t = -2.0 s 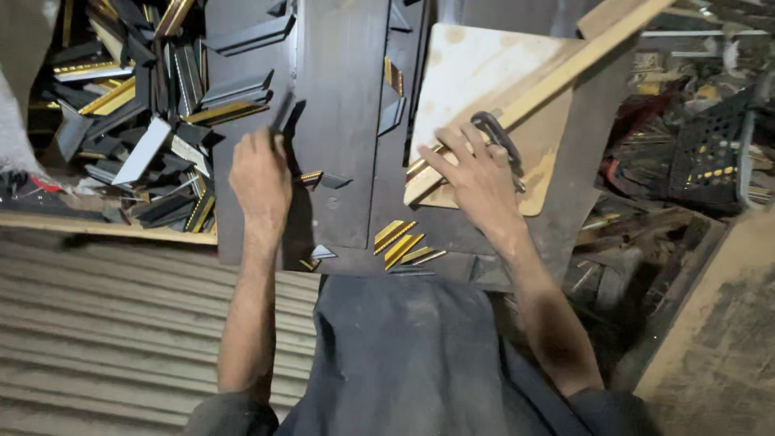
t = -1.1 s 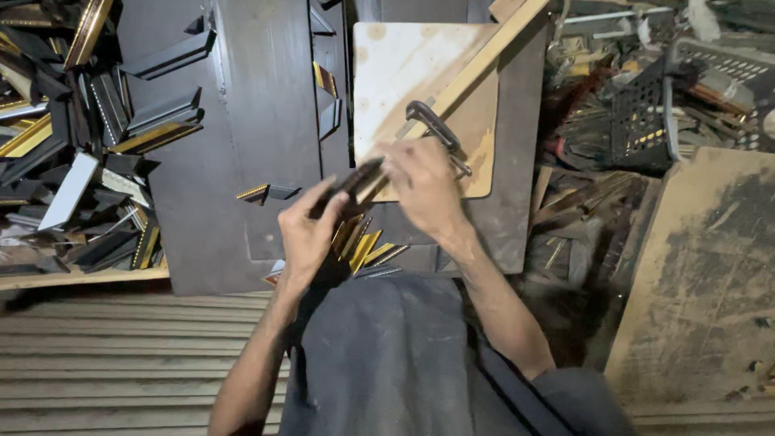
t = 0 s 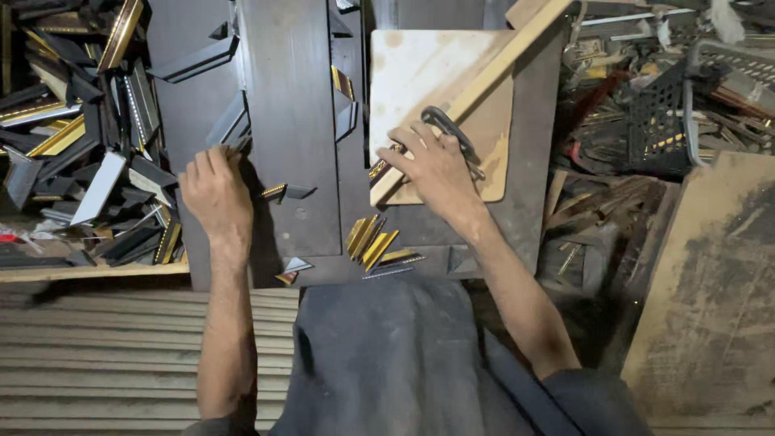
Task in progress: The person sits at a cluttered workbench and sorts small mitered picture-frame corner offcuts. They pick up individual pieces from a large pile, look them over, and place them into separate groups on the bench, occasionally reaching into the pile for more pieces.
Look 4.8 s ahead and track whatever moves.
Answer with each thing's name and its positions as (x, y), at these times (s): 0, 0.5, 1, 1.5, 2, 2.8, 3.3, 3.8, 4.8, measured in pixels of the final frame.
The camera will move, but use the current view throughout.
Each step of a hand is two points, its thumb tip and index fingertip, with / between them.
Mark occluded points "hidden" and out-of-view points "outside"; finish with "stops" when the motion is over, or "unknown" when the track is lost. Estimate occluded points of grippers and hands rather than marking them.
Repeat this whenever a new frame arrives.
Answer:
wooden miter jig with C-clamp: (442, 115) (443, 115) (442, 112) (445, 53) (441, 111) (441, 110) (437, 81) (442, 116) (442, 116)
gray molding piece with patterned gold face: (385, 163) (372, 231) (369, 234) (366, 237) (366, 237) (366, 237) (366, 237) hidden hidden
gold-faced molding piece: (236, 148) (349, 173) (383, 158) (380, 112) (388, 196) (373, 235) stops
long dark gray molding piece: (194, 61) (194, 61) (194, 61) (194, 61) (169, 88) (386, 164) (382, 143) (381, 228) hidden
gray-backed gold molding piece: (226, 120) (226, 120) (226, 120) (226, 120) (226, 120) (226, 120) (229, 116) (231, 129) (368, 249)
slim black and gold molding piece: (239, 131) (239, 131) (239, 131) (239, 131) (239, 131) (239, 131) (239, 131) (245, 134) (258, 139)
left hand: (232, 154)/(222, 150) (334, 193)/(330, 166) (374, 174)/(372, 166) (219, 96)/(193, 69) (192, 114)/(178, 101) (370, 179)/(366, 172) (243, 154)/(215, 131) (231, 160)/(218, 153) (244, 168)/(236, 165)
right hand: (412, 172)/(390, 151) (387, 221)/(391, 206) (412, 183)/(401, 158) (411, 118)/(395, 93) (394, 198)/(392, 185) (412, 178)/(399, 159) (407, 137)/(388, 116) (390, 229)/(386, 225) (414, 208)/(416, 200)

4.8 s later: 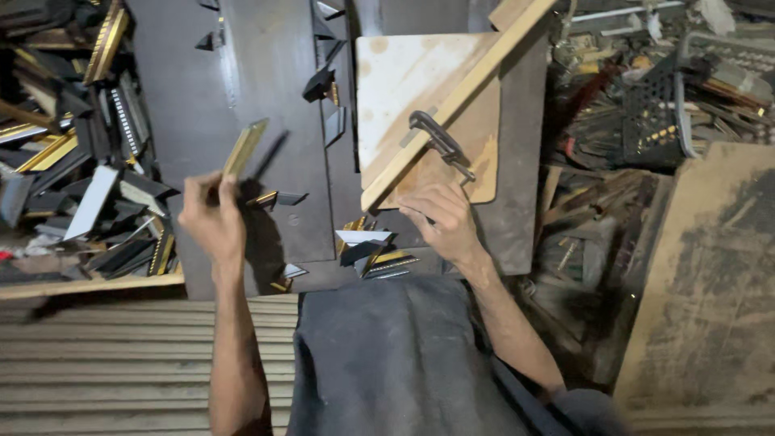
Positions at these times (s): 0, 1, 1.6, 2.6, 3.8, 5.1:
wooden miter jig with C-clamp: (429, 119) (431, 88) (423, 106) stops
slim black and gold molding piece: (246, 148) (366, 130) (378, 231) hidden hidden hidden
left hand: (234, 177)/(226, 174) (278, 203)/(272, 191) (388, 279)/(374, 215) (387, 274)/(382, 228) (362, 237)/(332, 209) (537, 108)/(531, 96)
right hand: (405, 210)/(406, 202) (399, 136)/(376, 109) (389, 228)/(384, 207) (412, 243)/(406, 224) (445, 217)/(454, 212) (581, 203)/(581, 194)

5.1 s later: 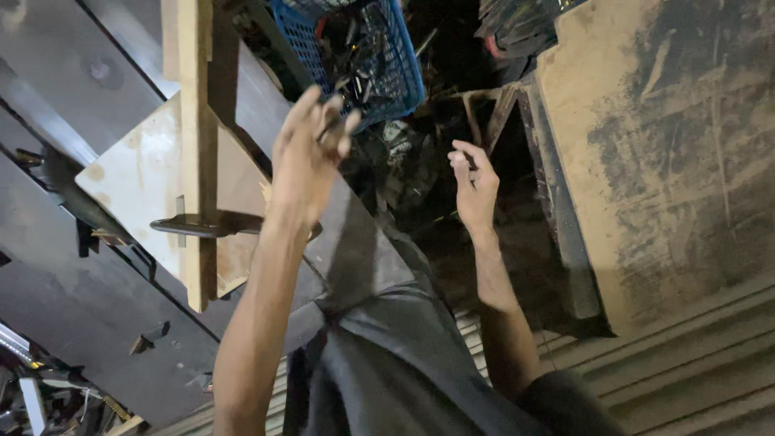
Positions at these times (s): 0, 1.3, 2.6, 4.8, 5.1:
left hand: (308, 119)/(312, 99) outside outside (5, 323)/outside (33, 321)/(22, 324)
right hand: (457, 155)/(456, 143) (353, 186)/(370, 183) (366, 190)/(376, 186) (334, 221)/(340, 220) (262, 192)/(261, 168)

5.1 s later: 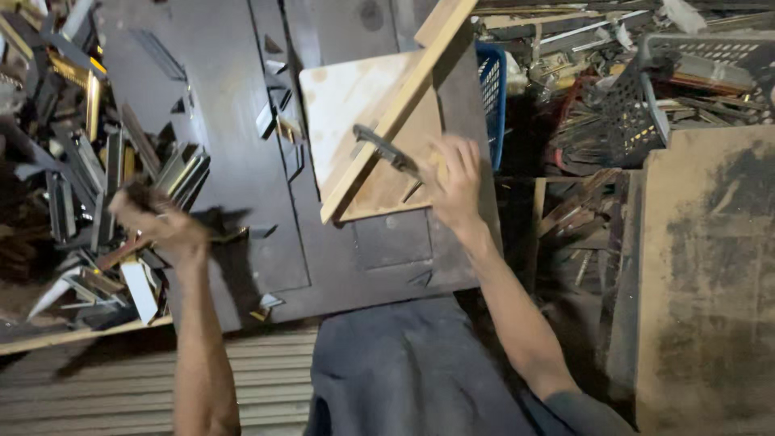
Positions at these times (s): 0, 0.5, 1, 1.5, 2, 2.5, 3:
wooden miter jig with C-clamp: (373, 136) (376, 136) (378, 139) (376, 138) (377, 137) (390, 157) (387, 163)
left hand: (148, 186)/(128, 186) (247, 178)/(241, 165) (152, 0)/(148, 10) (249, 152)/(249, 137) (237, 208)/(236, 197) (261, 237)/(248, 217) (288, 236)/(282, 230)
right hand: (421, 165)/(429, 146) (386, 149)/(394, 138) (389, 153)/(397, 146) (386, 148)/(399, 144) (385, 146)/(402, 145) (398, 173)/(416, 174) (397, 182)/(409, 176)

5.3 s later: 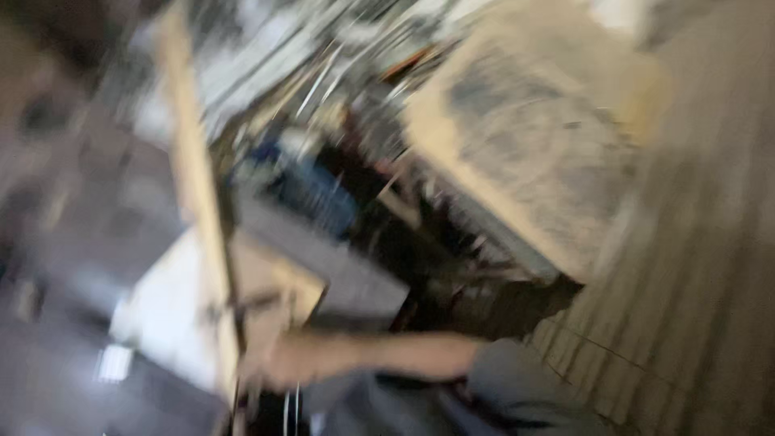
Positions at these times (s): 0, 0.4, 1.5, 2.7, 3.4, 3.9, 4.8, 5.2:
wooden miter jig with C-clamp: (218, 309) (218, 309) (218, 309) (218, 309) (176, 249) (244, 272) (244, 272) (241, 284)
reddish brown molding piece: hidden (229, 365) (257, 414) (281, 424) stops
black molding piece with gold stripe: hidden outside outside (226, 395) (148, 322) (243, 392) (273, 421) (273, 421)
narrow shiny gold molding piece: hidden outside outside outside outside outside (193, 372) (215, 379)
left hand: (221, 408)/(211, 400) (231, 394)/(224, 391) outside (236, 421)/(231, 416) outside outside (202, 425)/(188, 422) outside
right hand: (262, 376)/(245, 382) (249, 357)/(231, 353) (268, 392)/(259, 396) (243, 358)/(232, 355) (172, 304)/(146, 311) (257, 366)/(242, 375) (219, 327)/(192, 338) (245, 353)/(201, 364)

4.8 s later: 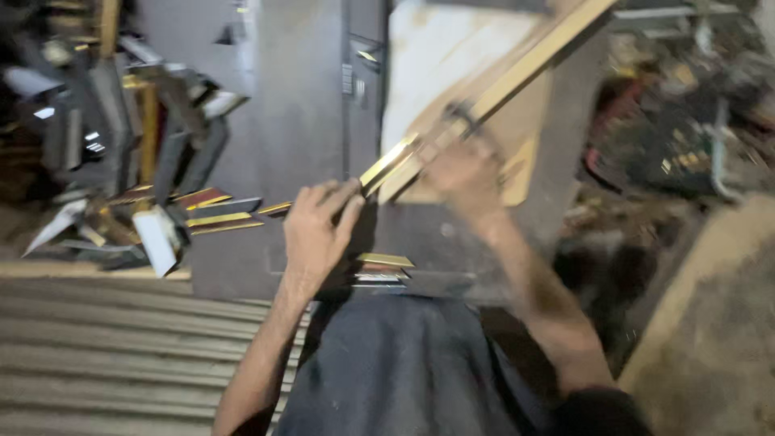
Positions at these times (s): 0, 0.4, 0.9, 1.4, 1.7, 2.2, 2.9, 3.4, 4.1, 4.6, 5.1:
wooden miter jig with C-clamp: (466, 107) (471, 137) (461, 147) (461, 147) (466, 126) (464, 142) (462, 144) (462, 144) (462, 144) (462, 144) (477, 36)
narrow shiny gold molding piece: (387, 160) (393, 188) (373, 263) (394, 266) (394, 266) (394, 266) hidden hidden hidden hidden hidden
bright gold molding piece: hidden hidden (258, 184) (388, 190) (392, 182) (398, 185) (403, 263) stops
gray-backed maroon molding piece: hidden (226, 107) (273, 117) (273, 117) (273, 117) (235, 117) (373, 212) (377, 251) stops
red and gold beaded molding piece: hidden (185, 126) (185, 126) (185, 126) (185, 126) (185, 126) (185, 126) (185, 126) (233, 184) (397, 180) (409, 88)
left hand: (348, 197)/(342, 181) (218, 164)/(187, 145) (263, 188)/(253, 180) (366, 206)/(362, 191) (365, 199)/(360, 188) (239, 134)/(227, 124) (360, 222)/(352, 213) (174, 138)/(124, 116) (227, 196)/(193, 183) (372, 202)/(365, 185) (305, 197)/(298, 168)
right hand: (430, 150)/(410, 133) (423, 195)/(399, 164) (394, 264)/(391, 254) (433, 227)/(432, 217) (426, 170)/(406, 149) (424, 195)/(401, 172) (400, 214)/(397, 193) (458, 202)/(460, 184) (446, 220)/(447, 208) (436, 221)/(436, 205) (428, 87)/(423, 74)

